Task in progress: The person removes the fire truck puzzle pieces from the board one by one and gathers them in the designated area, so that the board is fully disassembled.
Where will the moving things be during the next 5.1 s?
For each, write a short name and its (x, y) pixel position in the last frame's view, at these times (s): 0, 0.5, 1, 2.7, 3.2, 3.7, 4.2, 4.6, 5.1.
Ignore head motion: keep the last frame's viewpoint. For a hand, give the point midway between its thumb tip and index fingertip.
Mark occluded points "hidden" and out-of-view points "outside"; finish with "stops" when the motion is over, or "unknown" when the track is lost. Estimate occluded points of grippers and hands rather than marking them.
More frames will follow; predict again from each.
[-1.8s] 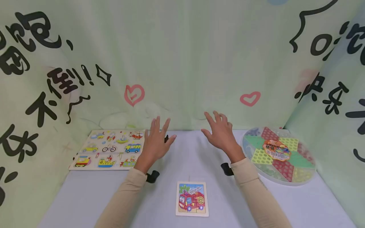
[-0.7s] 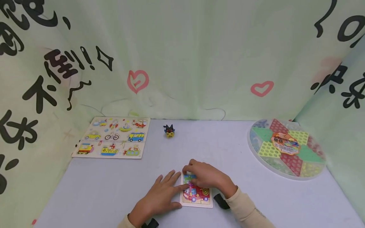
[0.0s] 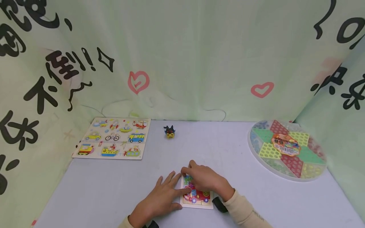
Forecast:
puzzle piece with green tree: (188, 180) (188, 179) (188, 180) (212, 160) stops
right hand: (192, 180) (192, 178) (191, 177) (215, 158) (215, 159) (201, 170) (198, 180) stops

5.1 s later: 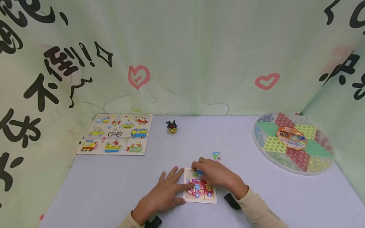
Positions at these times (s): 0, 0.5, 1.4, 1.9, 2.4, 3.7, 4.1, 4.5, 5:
puzzle piece with sky, leaves and ladder base: (198, 174) (198, 174) (198, 171) (226, 154) stops
right hand: (201, 173) (201, 173) (203, 170) (230, 153) (229, 153) (229, 153) (214, 165) (211, 173) (210, 174)

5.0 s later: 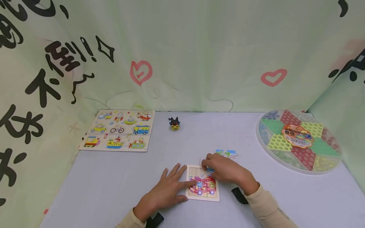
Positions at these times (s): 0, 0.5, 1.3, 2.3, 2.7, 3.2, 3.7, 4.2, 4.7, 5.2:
puzzle piece with sky and ladder tip: (210, 172) (209, 172) (210, 172) (210, 172) (210, 171) (211, 171) (211, 172) (210, 171) (210, 171) (242, 150)
right hand: (213, 172) (211, 173) (212, 173) (212, 171) (213, 171) (214, 170) (215, 172) (214, 172) (214, 170) (242, 149)

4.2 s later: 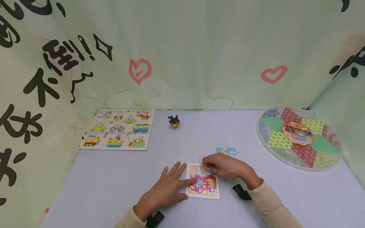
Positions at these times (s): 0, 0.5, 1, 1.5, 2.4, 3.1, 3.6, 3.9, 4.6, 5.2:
puzzle piece with sky and ladder tip: (210, 170) (210, 169) (242, 148) (245, 150) stops
right hand: (214, 170) (214, 168) (243, 147) (245, 149) (244, 150) (218, 157) (196, 176) (195, 176) (198, 176) (198, 176)

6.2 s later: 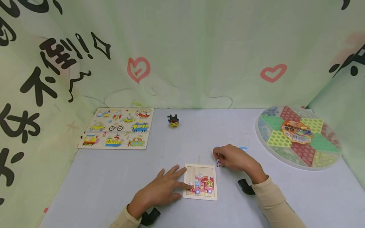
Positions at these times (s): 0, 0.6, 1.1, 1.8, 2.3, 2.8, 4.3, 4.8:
puzzle piece with red truck door and blue window: (200, 181) (200, 181) (200, 181) (200, 181) (200, 181) (200, 181) (200, 179) (216, 167)
right hand: (223, 160) (222, 160) (222, 159) (222, 158) (207, 164) (203, 179) (204, 178) (220, 167)

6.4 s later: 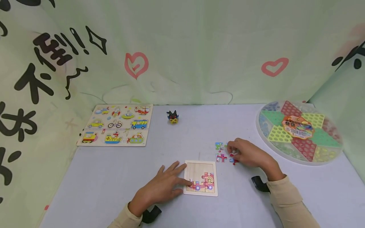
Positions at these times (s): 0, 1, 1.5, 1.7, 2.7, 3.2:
right hand: (235, 155) (234, 154) (234, 154) (233, 153) (212, 175) (214, 175)

